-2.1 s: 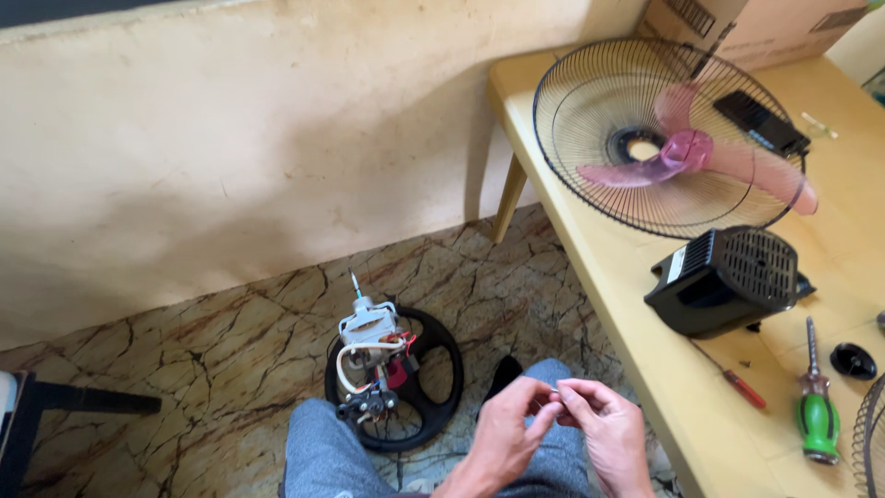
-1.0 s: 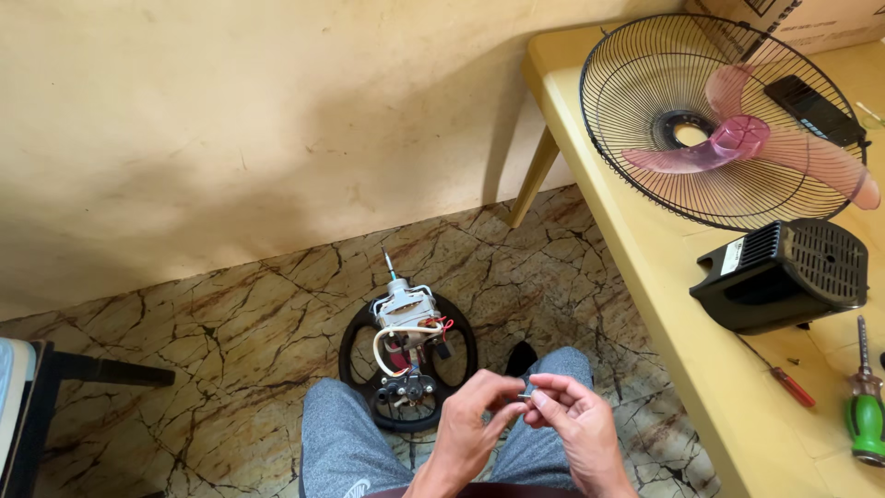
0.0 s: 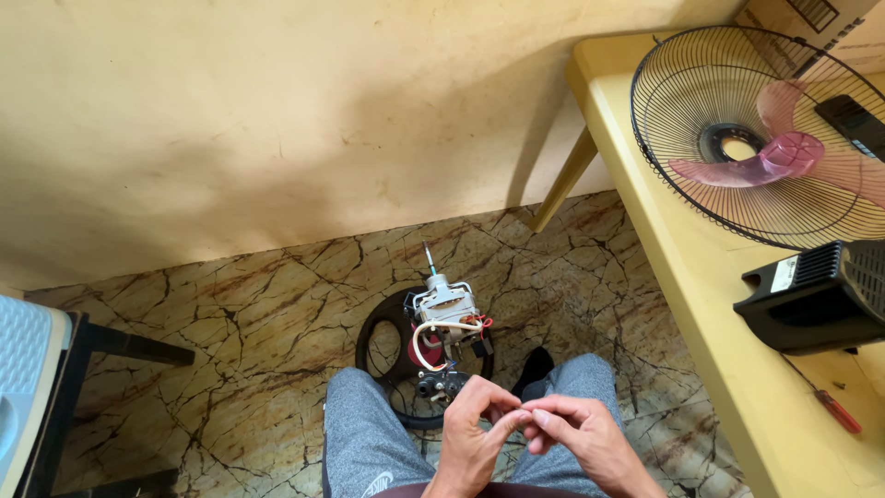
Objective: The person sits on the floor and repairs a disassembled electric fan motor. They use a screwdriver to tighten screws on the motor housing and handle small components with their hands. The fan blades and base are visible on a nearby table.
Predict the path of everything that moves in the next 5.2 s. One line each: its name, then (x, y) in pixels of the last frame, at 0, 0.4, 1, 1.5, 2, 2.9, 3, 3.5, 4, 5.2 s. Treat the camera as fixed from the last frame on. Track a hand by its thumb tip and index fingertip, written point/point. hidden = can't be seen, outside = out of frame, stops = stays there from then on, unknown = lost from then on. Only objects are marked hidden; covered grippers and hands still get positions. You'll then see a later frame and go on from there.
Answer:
small metal pin: hidden hidden (516, 395) (557, 393) (737, 395) (809, 383) (813, 380) (807, 373) stops
left hand: (526, 413)/(515, 407) (522, 407)/(519, 404) (509, 405)/(509, 384) (550, 395)/(549, 398) (698, 449)/(712, 403) (726, 481)/(743, 422) (729, 479)/(743, 419) (738, 464)/(750, 405) (666, 407)/(663, 385) (461, 420)/(456, 404)
right hand: (538, 413)/(522, 415) (537, 413)/(526, 410) (532, 406)/(519, 389) (569, 399)/(558, 393) (743, 394)/(740, 385) (807, 383)/(806, 372) (805, 384)/(810, 369) (793, 380)/(812, 366) (784, 386)/(806, 371) (495, 380)/(504, 351)

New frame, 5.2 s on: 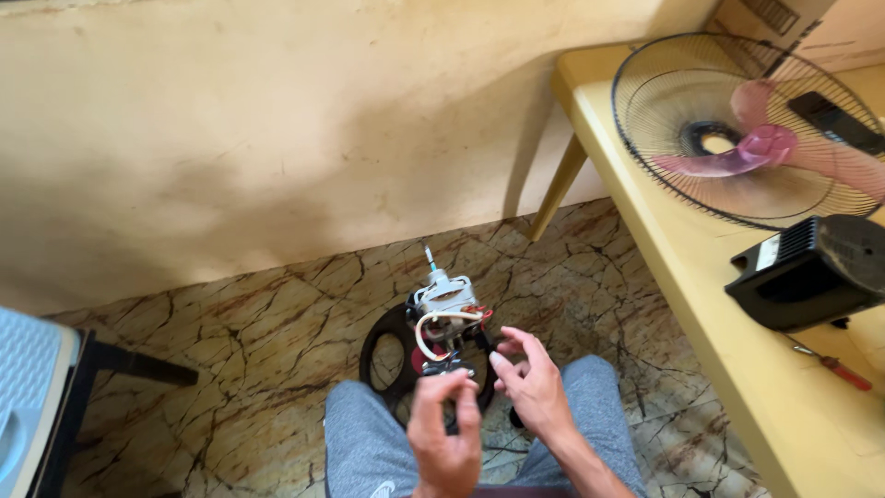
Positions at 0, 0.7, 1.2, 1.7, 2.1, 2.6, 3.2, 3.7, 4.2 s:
left hand: (465, 388)/(460, 373) (454, 379)/(439, 360) (457, 383)/(441, 361) (438, 378)/(422, 347) (444, 377)/(433, 351) (436, 374)/(428, 346) (437, 374)/(431, 348) (437, 379)/(429, 352) (436, 379)/(424, 348)
right hand: (497, 359)/(505, 333) (480, 371)/(481, 345) (479, 377)/(478, 348) (471, 388)/(472, 356) (470, 388)/(475, 351) (491, 377)/(492, 372) (487, 339)/(491, 323) (484, 342)/(491, 325) (477, 353)/(490, 332)

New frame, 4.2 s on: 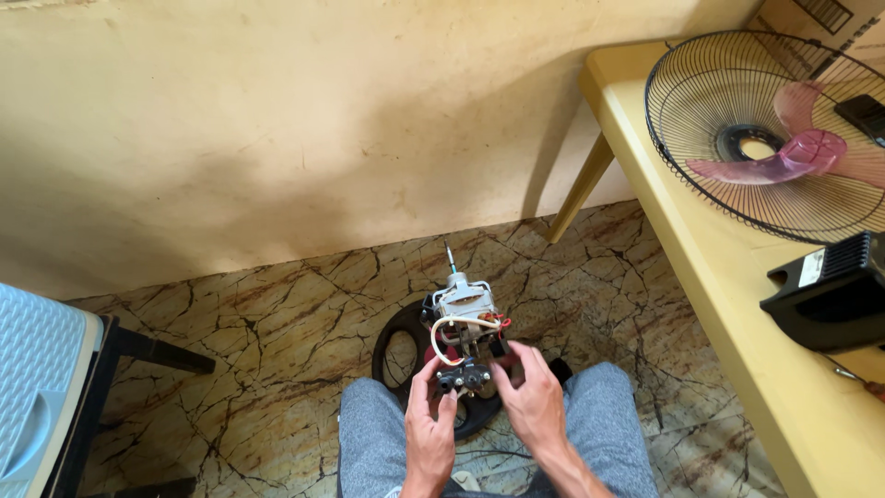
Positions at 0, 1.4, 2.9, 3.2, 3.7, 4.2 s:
left hand: (452, 390)/(440, 358) (417, 365)/(421, 360) (617, 419)/(615, 392) (633, 423)/(630, 378) (627, 469)/(624, 401) (614, 410)/(609, 368)
right hand: (494, 364)/(508, 343) (563, 376)/(562, 372) (626, 444)/(620, 443) (621, 428)/(617, 394) (641, 389)/(617, 356) (652, 370)/(655, 357)

